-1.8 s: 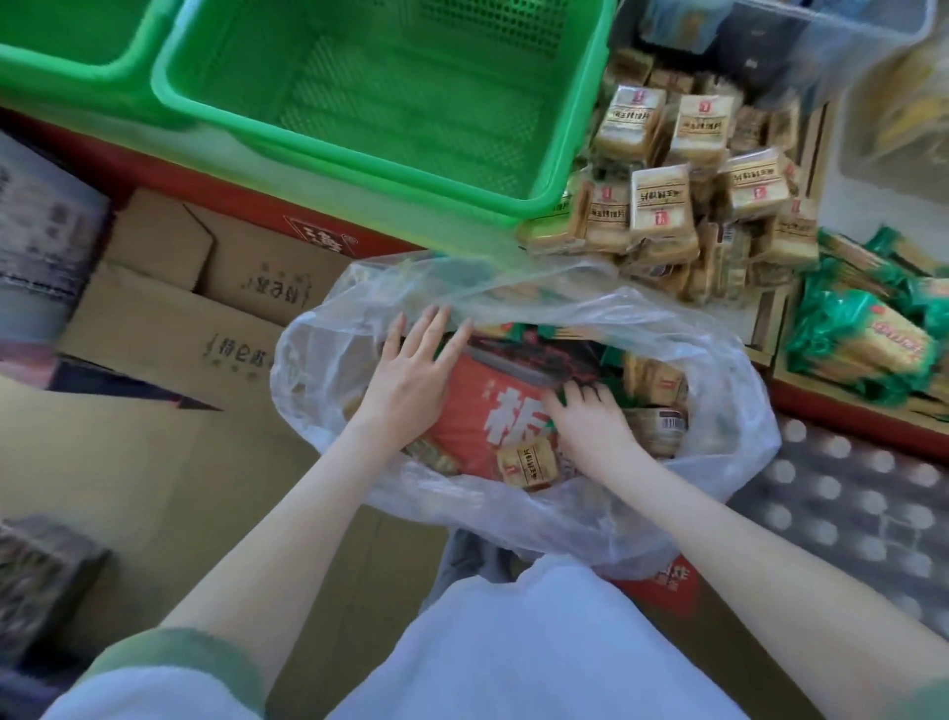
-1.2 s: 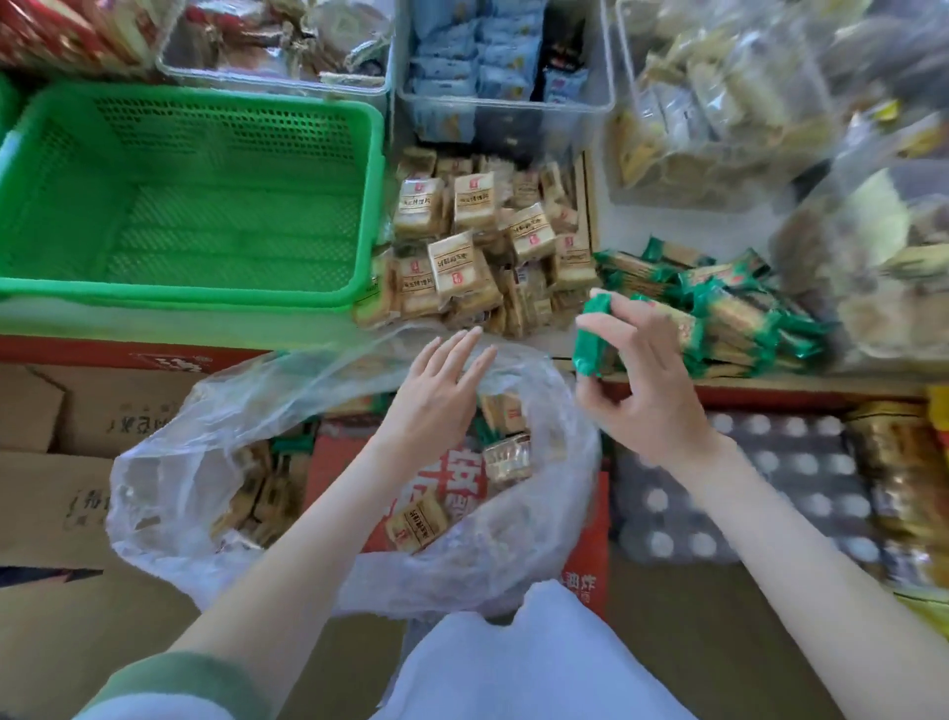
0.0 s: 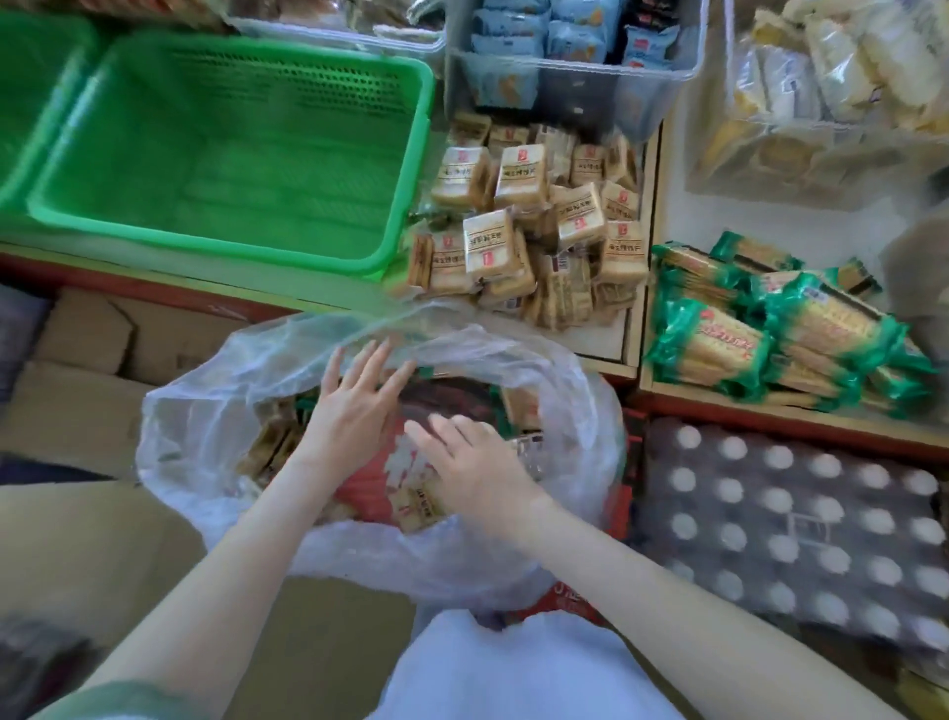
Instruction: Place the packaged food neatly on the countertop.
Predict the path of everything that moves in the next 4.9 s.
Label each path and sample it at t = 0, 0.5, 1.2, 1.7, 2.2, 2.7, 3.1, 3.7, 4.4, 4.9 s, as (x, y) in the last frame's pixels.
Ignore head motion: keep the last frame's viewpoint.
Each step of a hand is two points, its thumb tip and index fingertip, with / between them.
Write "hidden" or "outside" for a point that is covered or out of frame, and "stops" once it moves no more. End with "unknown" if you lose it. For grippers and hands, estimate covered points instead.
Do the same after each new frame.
tan biscuit pack: (417, 505) (404, 483) (548, 181) (569, 199) stops
tan biscuit pack: (525, 454) (525, 454) (525, 454) (525, 454) (501, 471) (512, 472) (485, 415) (517, 185) (446, 237) (446, 237)
tan biscuit pack: hidden hidden hidden hidden (500, 498) (500, 498) (500, 498) (500, 498) (481, 490) (468, 485)
left hand: (382, 409)/(401, 363) (301, 421)/(334, 370) (389, 329)/(409, 265) (371, 354)/(388, 290) (381, 420)/(403, 360) (427, 403)/(455, 349) (426, 367)/(451, 308) (436, 306)/(435, 244) (357, 394)/(377, 338) (367, 401)/(389, 348)
right hand: (435, 473)/(418, 418) (445, 500)/(424, 468) (530, 196)/(569, 160) (482, 287)/(497, 222) (521, 484)/(506, 443) (536, 472)/(511, 421) (503, 441)/(509, 385) (507, 197)/(545, 149) (437, 452)/(425, 410) (462, 498)/(463, 461)

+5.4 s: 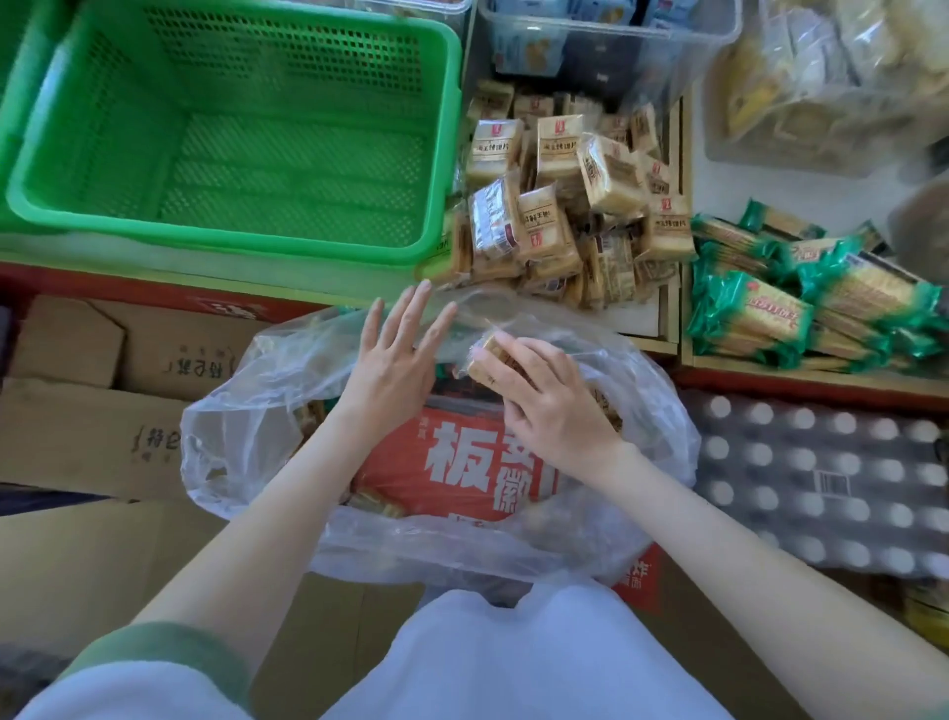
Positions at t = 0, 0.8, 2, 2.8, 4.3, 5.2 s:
tan biscuit pack: (497, 364) (547, 186) stops
tan biscuit pack: hidden hidden (513, 441) (490, 386) (616, 198) (616, 198)
tan biscuit pack: hidden hidden hidden hidden (329, 465) (468, 363)
left hand: (419, 361)/(443, 300) (426, 335)/(439, 274) (392, 409)/(421, 348) (412, 365)/(430, 300) (279, 431)/(283, 375) (356, 395)/(359, 330)
right hand: (513, 391)/(483, 347) (520, 292)/(531, 222) (518, 467)/(476, 439) (487, 414)/(495, 351) (340, 496)/(322, 443) (470, 386)/(463, 328)

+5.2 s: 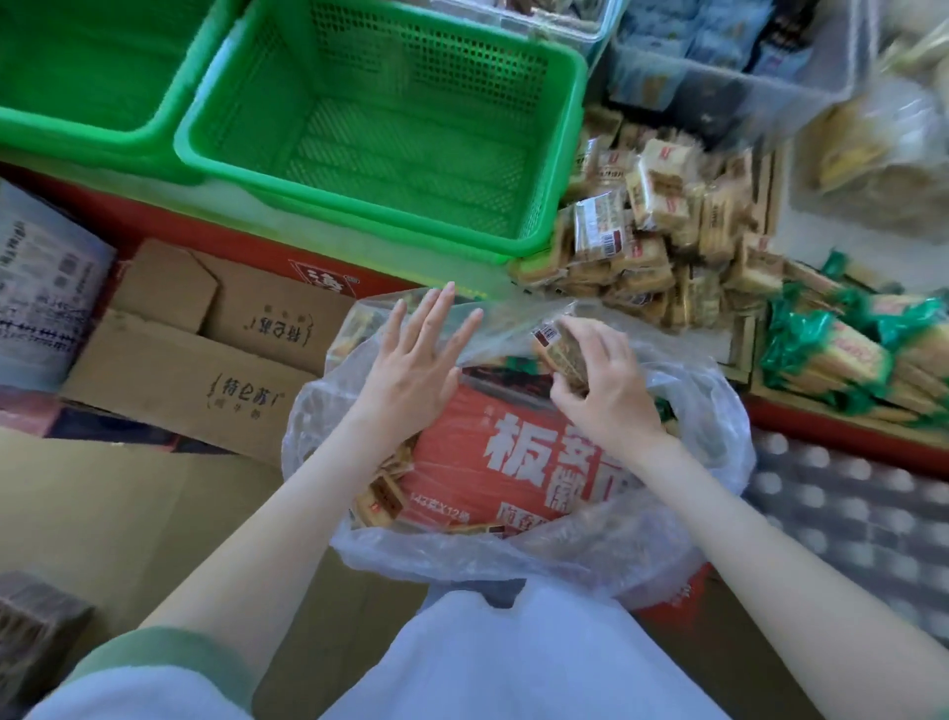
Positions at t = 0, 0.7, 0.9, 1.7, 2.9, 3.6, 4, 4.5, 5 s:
clear plastic bag: (516, 445) (516, 445) (516, 445) (516, 445) (548, 414) (553, 411) (562, 413) (540, 403) (540, 403)
tan biscuit pack: (560, 353) (636, 171) stops
tan biscuit pack: (380, 502) (380, 502) (380, 502) (380, 502) (380, 502) (380, 502) (440, 424) (649, 265) (768, 155)
left hand: (447, 369)/(467, 307) (509, 308)/(530, 249) (478, 343)/(497, 293) (457, 601)/(483, 537) (382, 445)/(395, 436) (404, 490)/(423, 462) (407, 473)/(413, 440) (551, 292)/(547, 248) (609, 232)/(599, 182)
right hand: (561, 375)/(565, 319) (635, 194)/(648, 156) (637, 238)/(678, 178) (548, 634)/(515, 545) (503, 439)/(479, 389) (494, 442)/(493, 376) (456, 435)/(445, 393) (623, 294)/(653, 235) (757, 162)/(790, 147)

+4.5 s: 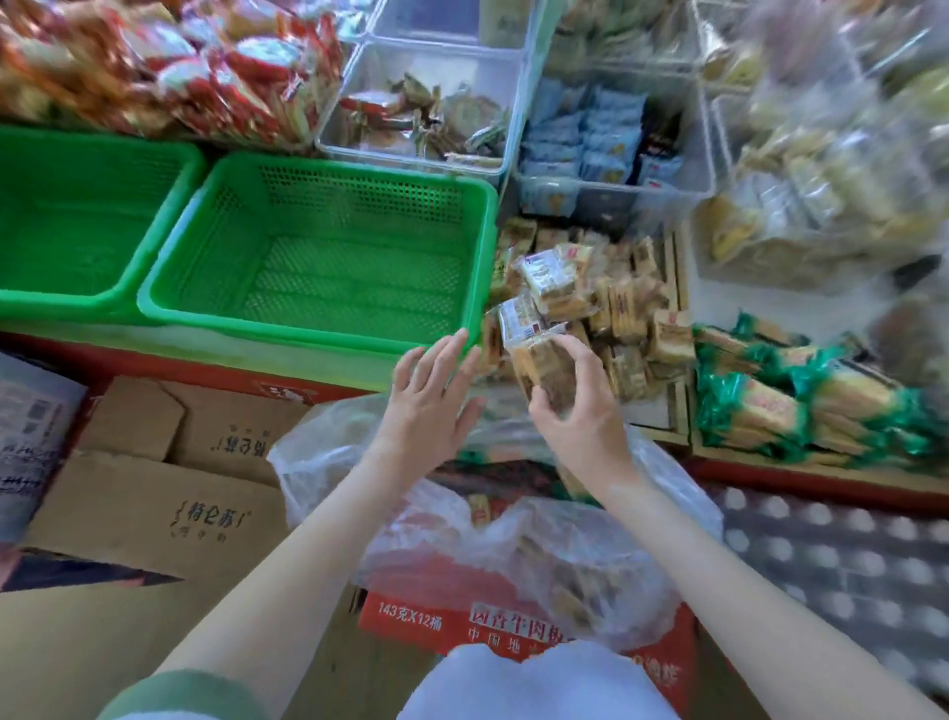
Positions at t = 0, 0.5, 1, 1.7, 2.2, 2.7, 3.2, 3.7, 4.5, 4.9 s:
tan biscuit pack: (546, 367) (645, 260) stops
tan biscuit pack: (479, 511) (479, 511) (479, 511) (458, 517) (517, 404) (609, 235) stops
green-ended cracker pack: (578, 485) (578, 485) (578, 485) (578, 485) hidden hidden hidden hidden (553, 512) (770, 426)
left hand: (478, 391)/(471, 352) (525, 331)/(513, 287) (515, 329)/(494, 300) (412, 459)/(412, 411) (450, 381)/(458, 341) (530, 331)/(520, 287) (518, 330)/(508, 290) (416, 471)/(414, 420) (522, 494)/(545, 450) (684, 398)/(669, 366)
right hand: (538, 388)/(552, 336) (642, 258)/(667, 242) (611, 261)/(643, 217) (464, 523)/(449, 476) (512, 426)/(533, 376) (602, 243)/(633, 216) (594, 294)/(609, 250) (541, 527)/(540, 482) (569, 561)/(569, 507) (774, 449)/(780, 401)

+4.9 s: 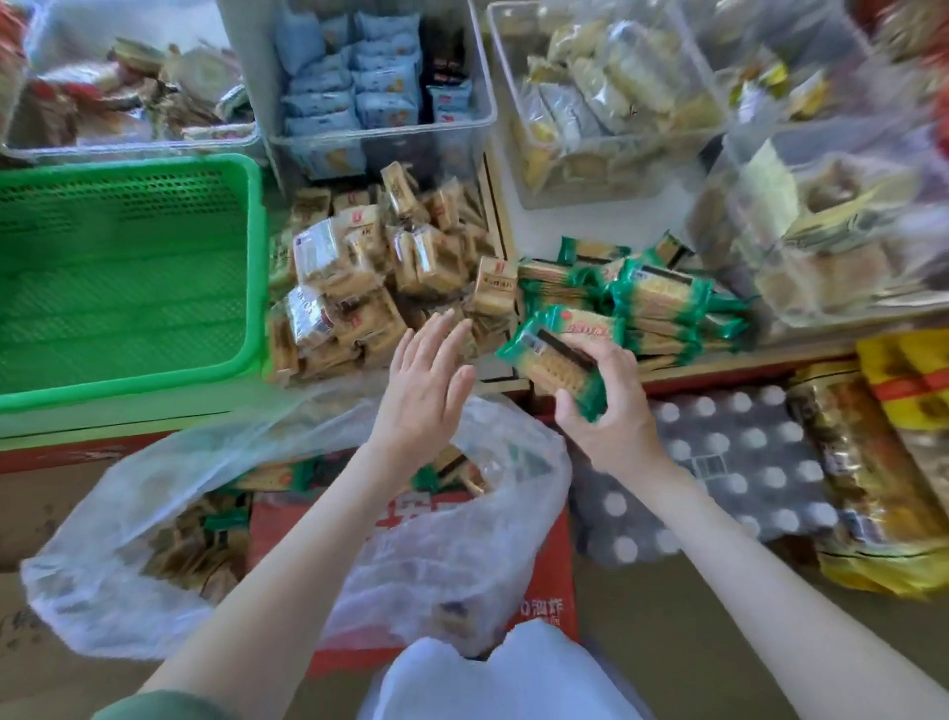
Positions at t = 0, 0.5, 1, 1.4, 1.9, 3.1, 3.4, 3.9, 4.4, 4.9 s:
clear plastic bag: (304, 520) (304, 520) (304, 520) (330, 517) (316, 490) (318, 505) (329, 519) stops
green-ended cracker pack: (555, 365) (692, 272) stops
tan biscuit pack: hidden hidden hidden hidden hidden (445, 557) (391, 438) (401, 233) (385, 245) (385, 245)
tan biscuit pack: hidden hidden hidden hidden hidden (437, 512) (437, 512) (437, 512) (437, 512) (420, 522)
left hand: (470, 359)/(465, 323) (552, 355)/(533, 329) (467, 407)/(454, 391) (458, 672)/(438, 557) (397, 514)/(396, 472) (388, 534)/(398, 491) (324, 409)/(317, 368) (295, 334)/(268, 289) (292, 384)/(270, 349) (287, 459)/(264, 409)
right hand: (562, 388)/(562, 337) (699, 278)/(692, 264) (550, 371)/(543, 318) (510, 630)/(465, 549) (483, 511)/(438, 459) (488, 570)/(471, 548) (385, 458)/(404, 420) (408, 236)/(428, 217) (391, 402)/(386, 374) (404, 543)/(385, 497)

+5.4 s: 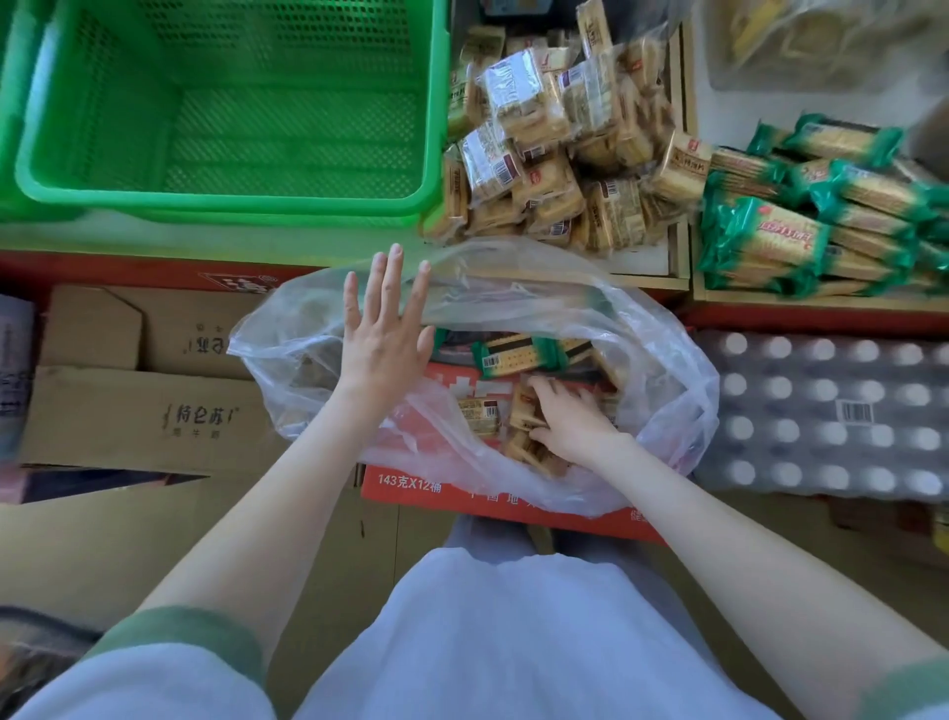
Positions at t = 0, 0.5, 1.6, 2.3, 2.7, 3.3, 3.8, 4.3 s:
clear plastic bag: (477, 379) (477, 379) (477, 379) (481, 384) (478, 388) (478, 388) (497, 386) (475, 398)
tan biscuit pack: (528, 408) (574, 130) (585, 66) stops
tan biscuit pack: (534, 453) (534, 453) (534, 453) (515, 385) (576, 61) (535, 93) stops
tan biscuit pack: (477, 417) (477, 417) (477, 417) (477, 417) (477, 417) (477, 417) (455, 419) (497, 267)
left hand: (422, 325)/(418, 262) (421, 236)/(400, 197) (401, 328)/(401, 275) (407, 384)/(399, 378) (424, 249)/(408, 187) (416, 304)/(410, 252) (405, 453)/(384, 420) (404, 321)/(393, 276)
right hand: (530, 425)/(524, 373) (551, 150)/(588, 96) (519, 399)/(525, 354) (512, 402)/(530, 340) (559, 88)/(604, 55) (484, 199)/(485, 145) (465, 425)/(432, 379) (489, 291)/(514, 221)

